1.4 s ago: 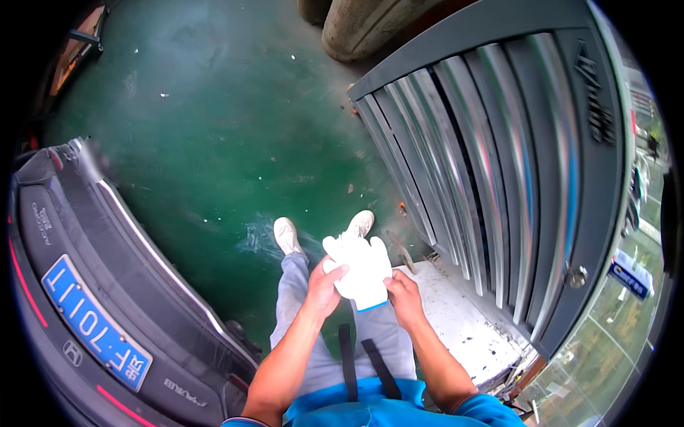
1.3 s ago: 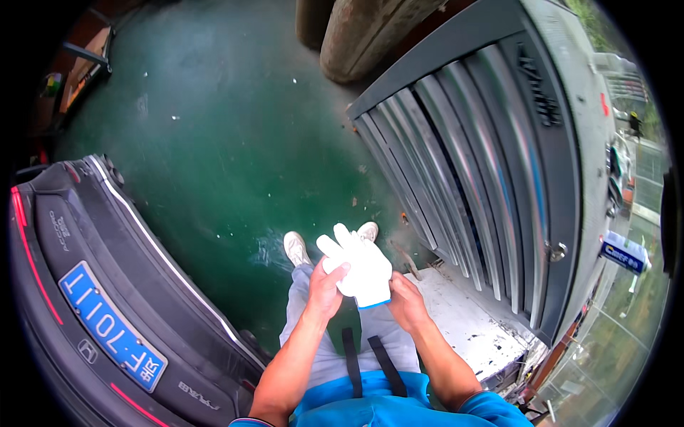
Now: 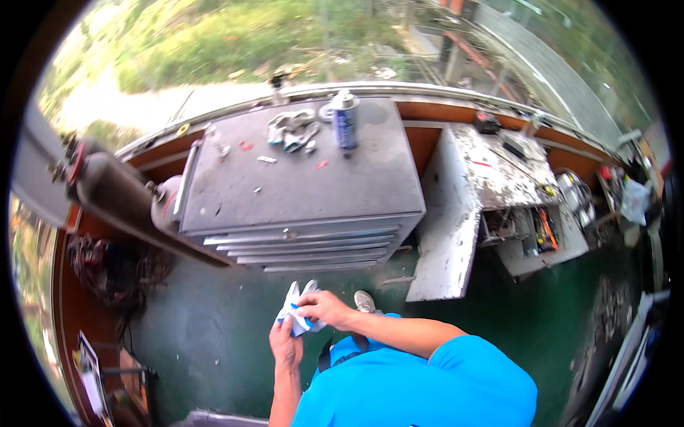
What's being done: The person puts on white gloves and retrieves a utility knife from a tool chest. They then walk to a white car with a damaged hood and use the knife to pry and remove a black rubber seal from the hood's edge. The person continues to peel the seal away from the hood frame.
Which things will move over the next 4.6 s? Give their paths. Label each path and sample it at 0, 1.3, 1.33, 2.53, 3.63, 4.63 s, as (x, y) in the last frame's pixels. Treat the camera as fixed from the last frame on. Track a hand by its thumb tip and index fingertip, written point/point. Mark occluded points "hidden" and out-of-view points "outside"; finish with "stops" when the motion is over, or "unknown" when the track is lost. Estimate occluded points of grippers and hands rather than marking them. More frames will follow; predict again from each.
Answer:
left hand: (288, 315)/(290, 307) (276, 307)/(276, 308) (279, 308)/(278, 309) (334, 314)/(335, 311) (234, 335)/(236, 323) (255, 329)/(248, 326)
right hand: (298, 311)/(293, 308) (294, 321)/(293, 317) (294, 318)/(294, 315) (264, 275)/(247, 274) (264, 307)/(262, 304) (258, 324)/(261, 321)

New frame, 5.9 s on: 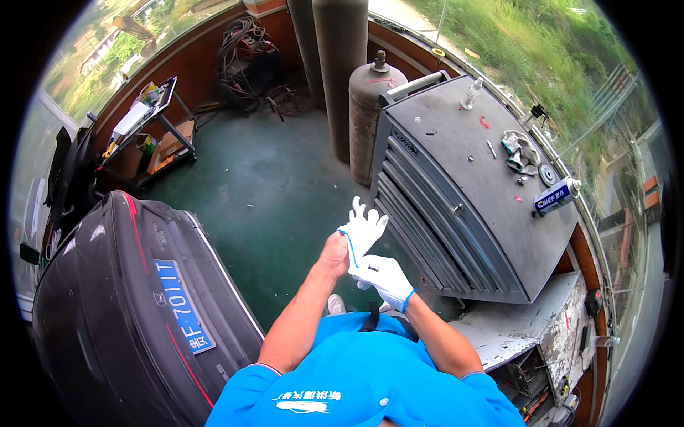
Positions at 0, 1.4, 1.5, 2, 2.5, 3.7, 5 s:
left hand: (359, 224)/(368, 223) (355, 267)/(354, 256) (358, 273)/(357, 260) (355, 291)/(350, 273) (360, 323)/(358, 318) (367, 307)/(359, 291) (355, 305)/(352, 300)
right hand: (354, 270)/(353, 270) (336, 314)/(333, 315) (335, 318)/(332, 319) (349, 274)/(349, 267) (343, 307)/(344, 298) (357, 299)/(365, 301) (432, 262)/(425, 261)

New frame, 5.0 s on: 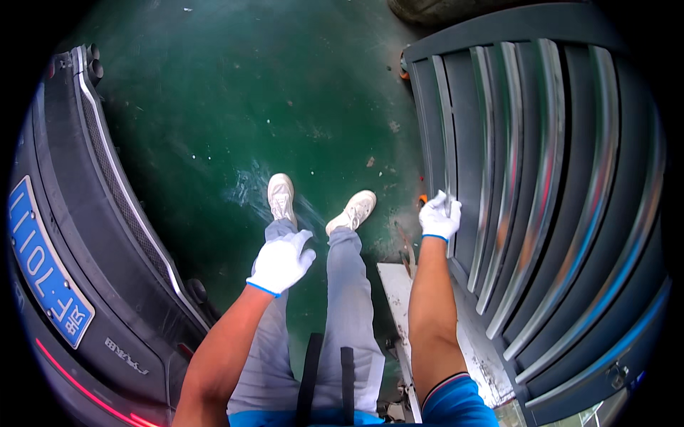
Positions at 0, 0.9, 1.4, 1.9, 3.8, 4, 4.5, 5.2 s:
grey tool chest drawer: (440, 144) (343, 169) stops
translucent plastic bag: hidden (374, 147) (392, 126) (393, 120) stops
clear blade case with yellow label: hidden (383, 207) (383, 207) (383, 207) (385, 230) (344, 232) (343, 245) (351, 272)
yellow blade case cap: hidden (381, 202) (381, 202) (381, 202) (384, 223) (337, 225) (312, 222) (313, 246)
left hand: (311, 254)/(308, 237) (345, 188)/(332, 182) (348, 181)/(335, 184) (347, 183)/(335, 182) (321, 225)/(318, 213) (341, 238)/(339, 226) (328, 229)/(334, 209) (337, 265)/(332, 214)
right hand: (455, 202)/(446, 196) (359, 225)/(341, 229) (387, 171)/(397, 154) (405, 158)/(417, 142) (379, 236)/(390, 231) (340, 256)/(347, 237) (356, 266)/(351, 248) (368, 286)/(376, 270)

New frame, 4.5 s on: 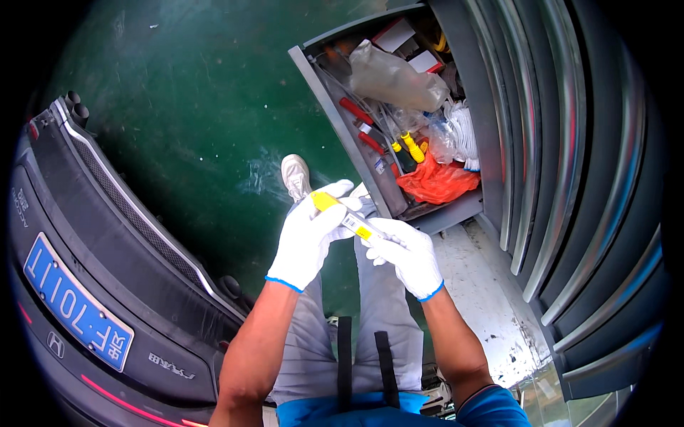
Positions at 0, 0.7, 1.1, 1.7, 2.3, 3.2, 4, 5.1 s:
clear blade case with yellow label: (356, 224) (361, 259) (352, 271) (341, 272) (342, 283) (349, 290) stops
yellow blade case cap: (324, 202) (323, 231) (362, 217) (364, 253) (368, 266) (372, 278) (374, 275) (404, 296)
left hand: (340, 208)/(344, 185) (350, 250)/(339, 193) (356, 251)/(362, 222) (354, 266)/(354, 258) (358, 279)/(355, 267) (358, 284)/(355, 276) (358, 294)/(355, 281) (366, 298)/(357, 277)
right hand: (377, 242)/(371, 222) (389, 264)/(396, 246) (377, 290)/(370, 273) (370, 259)/(361, 239) (366, 274)/(360, 256) (368, 289)/(359, 271) (369, 287)/(364, 268) (388, 280)/(375, 264)

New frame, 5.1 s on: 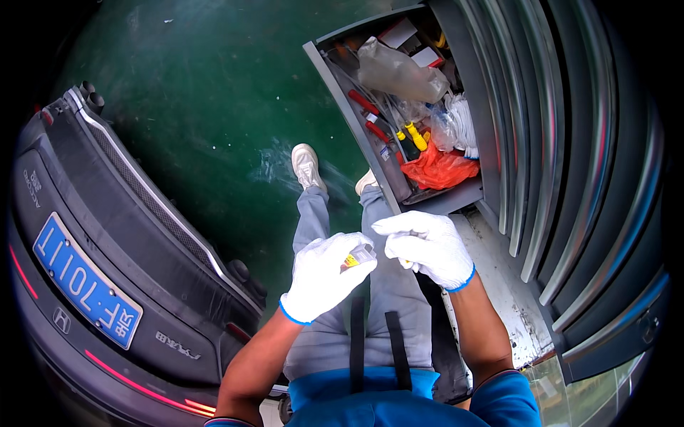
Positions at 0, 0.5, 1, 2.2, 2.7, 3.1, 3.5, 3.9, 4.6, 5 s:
clear blade case with yellow label: (357, 257) (342, 256) (344, 253) (358, 235) (355, 233) (363, 221) (363, 218) (367, 221) (367, 228) (361, 228)
yellow blade case cap: (407, 262) (392, 252) (395, 237) (458, 210) (461, 209) (437, 203) (419, 200) (407, 202) (387, 215) (381, 216)
steel knife blade: hidden hidden (368, 235) (385, 226) (402, 185) (348, 207) (340, 203) (344, 205) hidden hidden
left hand: (372, 266)/(364, 246) (350, 265)/(339, 250) (359, 262)/(347, 245) (369, 244)/(360, 221) (365, 246)/(364, 222) (361, 238)/(367, 217) (362, 239)/(366, 210) (365, 243)/(364, 213) (367, 247)/(367, 230) (365, 247)/(365, 241)
right hand: (393, 245)/(380, 232) (374, 237)/(362, 225) (371, 248)/(363, 226) (410, 217)/(409, 206) (439, 176)/(429, 171) (396, 202)/(388, 198) (410, 216)/(407, 174) (403, 222)/(390, 189) (389, 216)/(377, 199) (384, 217)/(371, 201)

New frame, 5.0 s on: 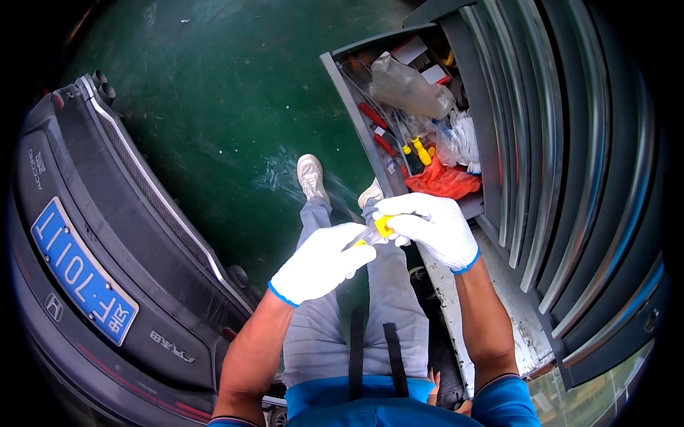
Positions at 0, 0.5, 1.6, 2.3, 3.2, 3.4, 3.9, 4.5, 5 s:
grey tool chest drawer: (368, 143) (368, 143) (357, 149) (571, 303) hidden hidden hidden hidden hidden
clear blade case with yellow label: (366, 237) (357, 249) (396, 152) hidden hidden hidden hidden hidden hidden
yellow blade case cap: (386, 225) (374, 241) (402, 165) hidden hidden hidden hidden hidden hidden
steel knife blade: hidden hidden (319, 254) (448, 400) outside (445, 420) (466, 406) (472, 404) (472, 419)
red and black utility knife: hidden hidden hidden hidden (470, 380) (470, 380) (470, 380) (476, 401) (481, 421)
left hand: (374, 252)/(372, 247) (377, 260)/(369, 222) (341, 285)/(346, 268) outside/(452, 419) outside/(452, 424) (453, 425)/(450, 417) (475, 406)/(471, 401) (482, 406)/(480, 399) (483, 418)/(479, 414)
right hand: (393, 223)/(381, 207) (386, 237)/(377, 216) (346, 202)/(370, 181) (469, 394)/(458, 370) outside (434, 422)/(436, 418) (458, 408)/(459, 403) (468, 371)/(469, 368) (474, 421)/(481, 424)

